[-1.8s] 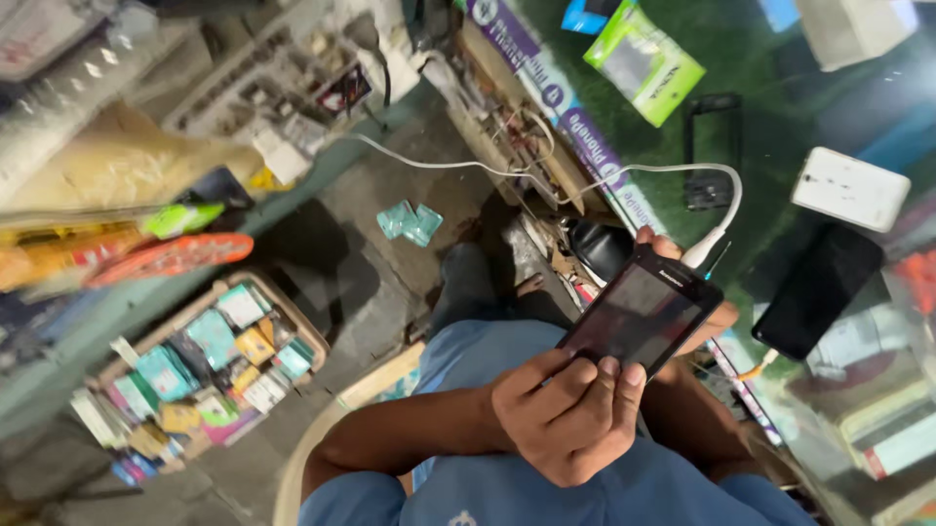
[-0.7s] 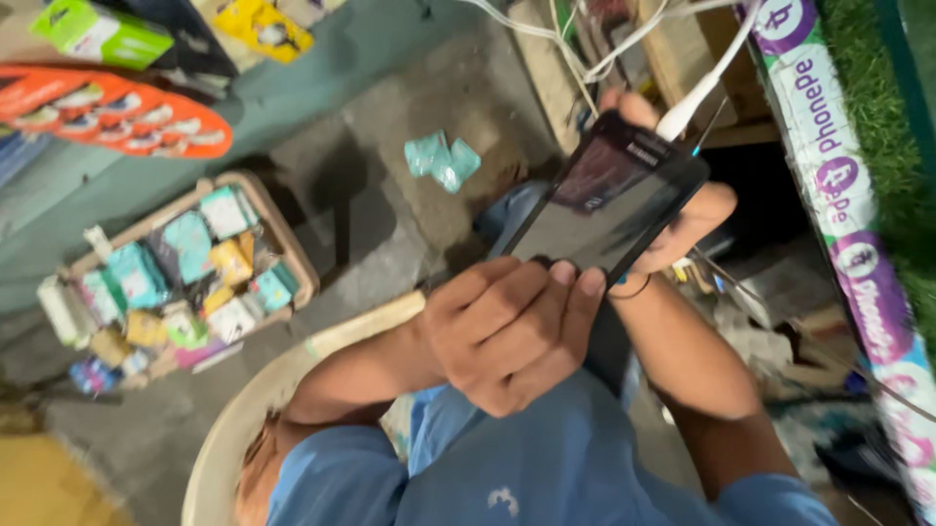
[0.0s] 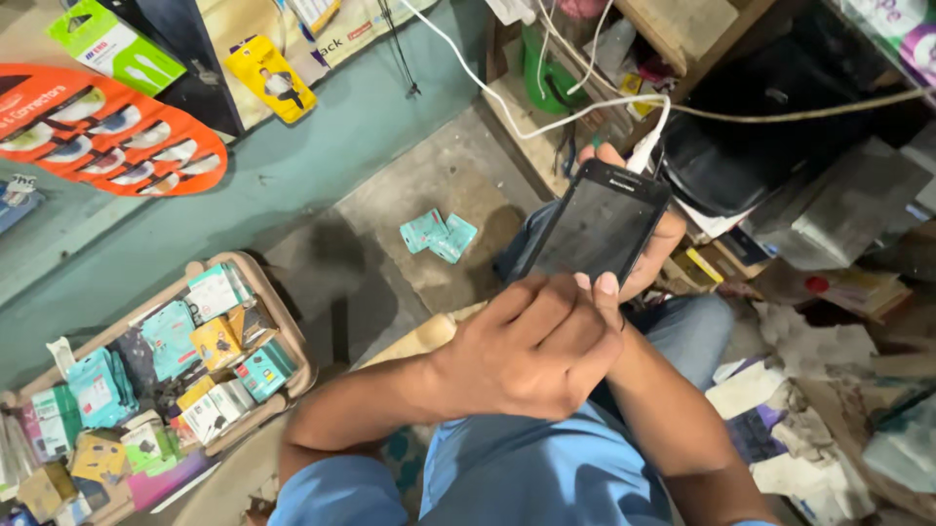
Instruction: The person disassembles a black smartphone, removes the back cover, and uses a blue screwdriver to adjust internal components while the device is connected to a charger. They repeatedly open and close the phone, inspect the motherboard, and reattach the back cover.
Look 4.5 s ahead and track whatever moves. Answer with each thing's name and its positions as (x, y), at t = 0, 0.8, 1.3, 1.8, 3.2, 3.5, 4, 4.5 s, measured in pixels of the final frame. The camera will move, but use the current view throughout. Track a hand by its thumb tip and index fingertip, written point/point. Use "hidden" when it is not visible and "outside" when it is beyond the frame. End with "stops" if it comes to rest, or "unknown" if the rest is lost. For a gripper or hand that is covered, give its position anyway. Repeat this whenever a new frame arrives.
black smartphone with open back: (597, 234) (596, 223) (592, 237) (596, 247) (548, 177) (558, 183) (557, 183) (563, 189)
blue screwdriver: hidden hidden hidden hidden (603, 197) (618, 196) (623, 248) (633, 255)
white charging cable: (570, 118) (591, 90) (577, 87) (579, 89) (565, 68) (577, 65) stops
left hand: (593, 296)/(592, 306) (595, 269)/(594, 264) (571, 272)/(584, 260) (597, 254)/(595, 262) (546, 210)/(541, 200) (551, 210)/(547, 203) (546, 208)/(538, 203) (553, 220)/(546, 203)
right hand: (608, 248)/(638, 199) (640, 230)/(635, 219) (663, 210)/(616, 174) (670, 217)/(622, 175) (532, 232)/(587, 169) (533, 232)/(603, 177) (542, 247)/(596, 234) (549, 253)/(615, 244)

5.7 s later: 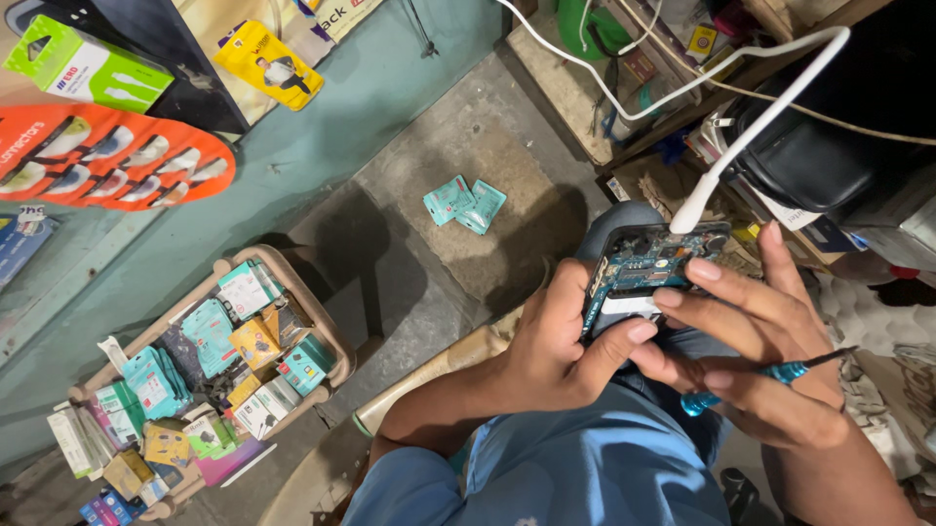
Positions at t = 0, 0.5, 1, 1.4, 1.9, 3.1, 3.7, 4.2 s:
blue screwdriver: (763, 380) (764, 392) (770, 396) (772, 396) (773, 400) (761, 396) (755, 384) (745, 394)
left hand: (643, 329)/(617, 292) (646, 338)/(620, 299) (649, 344)/(619, 304) (649, 342)/(622, 300) (650, 345)/(623, 300) (626, 331)/(622, 298) (624, 317)/(615, 296) (624, 320)/(613, 301)
right hand: (643, 350)/(728, 370) (642, 356)/(728, 382) (649, 360)/(734, 388) (652, 362)/(737, 386) (653, 360)/(738, 390) (647, 356)/(729, 392) (628, 344)/(721, 379) (626, 341)/(713, 385)

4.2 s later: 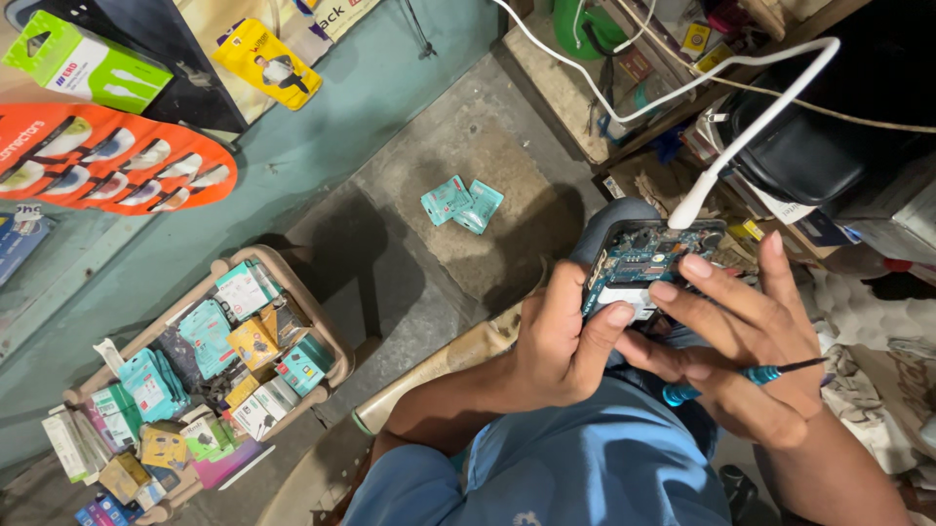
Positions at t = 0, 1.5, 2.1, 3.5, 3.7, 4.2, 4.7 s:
black smartphone with open back: (643, 270) (644, 259) (681, 281) (710, 310) (715, 306) (722, 310) (723, 311)
blue screwdriver: (743, 378) (703, 376) (841, 432) (781, 471) (787, 474) stops
white charging cable: (693, 82) (666, 105) (732, 141) (760, 183) (771, 177) stops
left hand: (623, 307)/(611, 289) (623, 270)/(630, 263) (629, 302)/(634, 287) (665, 312)/(663, 300) (669, 311)/(669, 299) (683, 309)/(676, 304) (685, 315)/(672, 303)
right hand: (625, 330)/(712, 370) (727, 385)/(655, 337) (795, 394)/(766, 361) (690, 388)/(717, 380) (694, 386)/(727, 380) (702, 387)/(729, 382) (702, 384)/(731, 380)

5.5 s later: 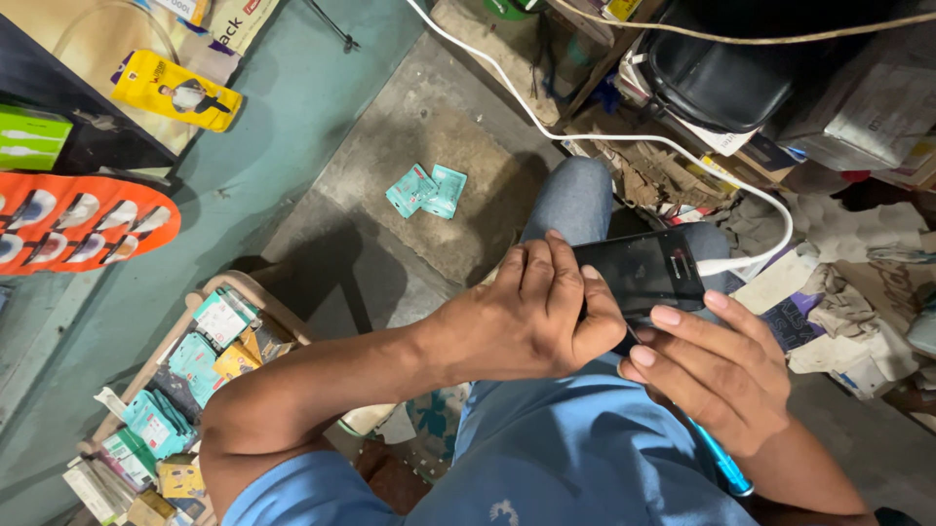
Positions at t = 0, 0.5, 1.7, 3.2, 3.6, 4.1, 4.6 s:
black smartphone with open back: (623, 278) (630, 289) (644, 296) stops
blue screwdriver: (698, 431) (698, 441) (706, 447) (702, 454) (702, 454) (703, 449) (707, 447)
white charging cable: (643, 137) (656, 138) (666, 146) stops
left hand: (591, 281)/(575, 278) (602, 298)/(587, 286) (611, 303)/(595, 294) (611, 311)/(594, 306) (611, 311)/(591, 305) (613, 309)/(593, 300) (611, 306)/(596, 298)
right hand: (622, 355)/(637, 350) (630, 369)/(646, 366) (642, 378)/(662, 380) (637, 385)/(658, 390) (635, 387)/(656, 391) (638, 384)/(659, 386) (639, 381)/(661, 384)

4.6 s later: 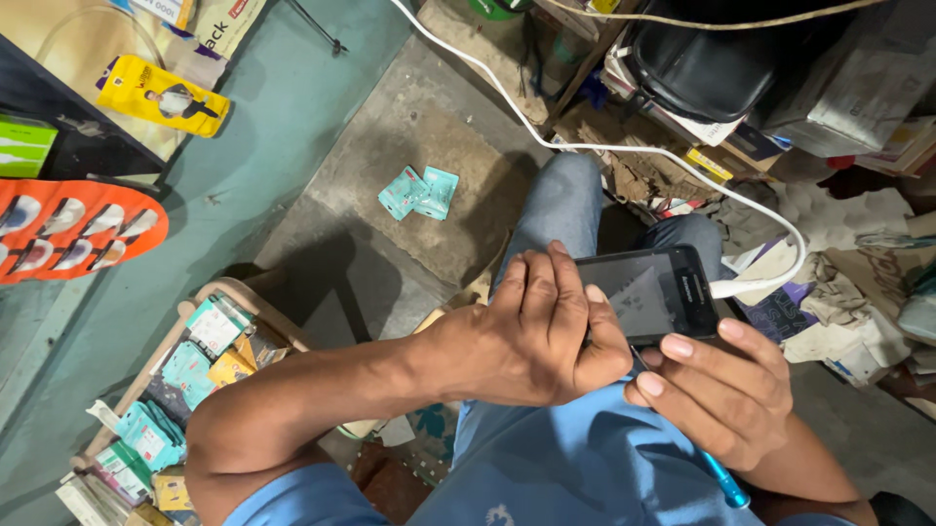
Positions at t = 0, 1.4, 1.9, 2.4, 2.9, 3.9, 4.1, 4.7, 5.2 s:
black smartphone with open back: (626, 298) (622, 286) (616, 275) (626, 272) (641, 271) (637, 277) (641, 279) stops
blue screwdriver: (698, 444) (809, 281) (835, 250) (818, 299) (740, 393) (721, 375) (716, 380) (845, 372) (814, 352)
white charging cable: (649, 149) (658, 156) (654, 135) (646, 99) (661, 85) (663, 84) (664, 86) (677, 84) (683, 82)
left hand: (597, 306)/(582, 298) (576, 313)/(562, 300) (595, 291)/(582, 288) (605, 288)/(610, 282) (620, 288)/(610, 291) (617, 296)/(613, 295) (617, 299)/(614, 298) stops
right hand: (629, 379)/(651, 382) (739, 278)/(717, 247) (788, 237)/(719, 236) (773, 283)/(775, 282) (667, 380)/(694, 338) (651, 357)/(691, 331) (646, 359)/(684, 333) (776, 327)/(790, 335) (758, 324)/(790, 309)

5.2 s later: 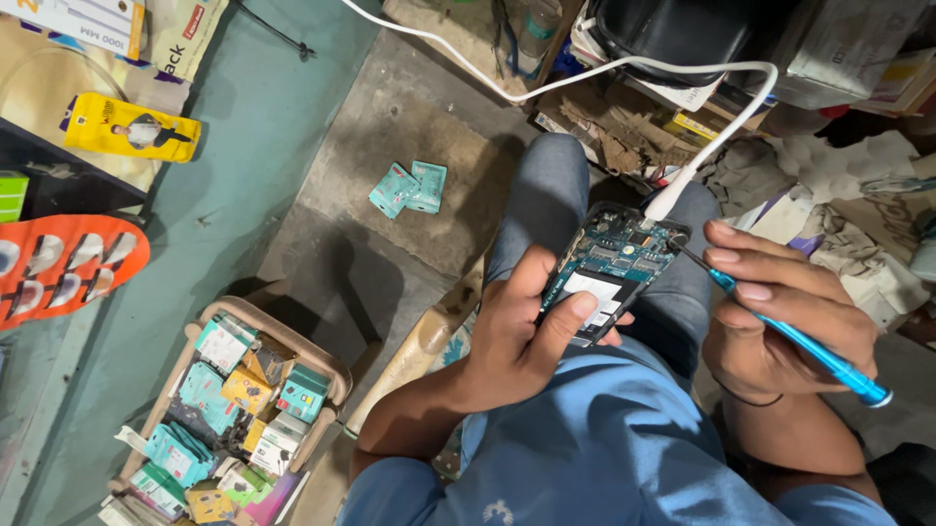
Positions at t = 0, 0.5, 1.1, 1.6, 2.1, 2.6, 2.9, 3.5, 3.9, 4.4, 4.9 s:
blue screwdriver: (782, 327) (775, 329) (769, 327) (767, 332) (768, 334) (768, 337) (767, 335) (727, 339) (729, 344) (733, 343) (732, 337)
right hand: (724, 303)/(757, 284) (710, 300)/(745, 284) (711, 293)/(746, 282) (707, 293)/(740, 282) (706, 301)/(741, 290) (710, 308)/(740, 288) (706, 306)/(739, 287) (652, 294)/(686, 284) stops

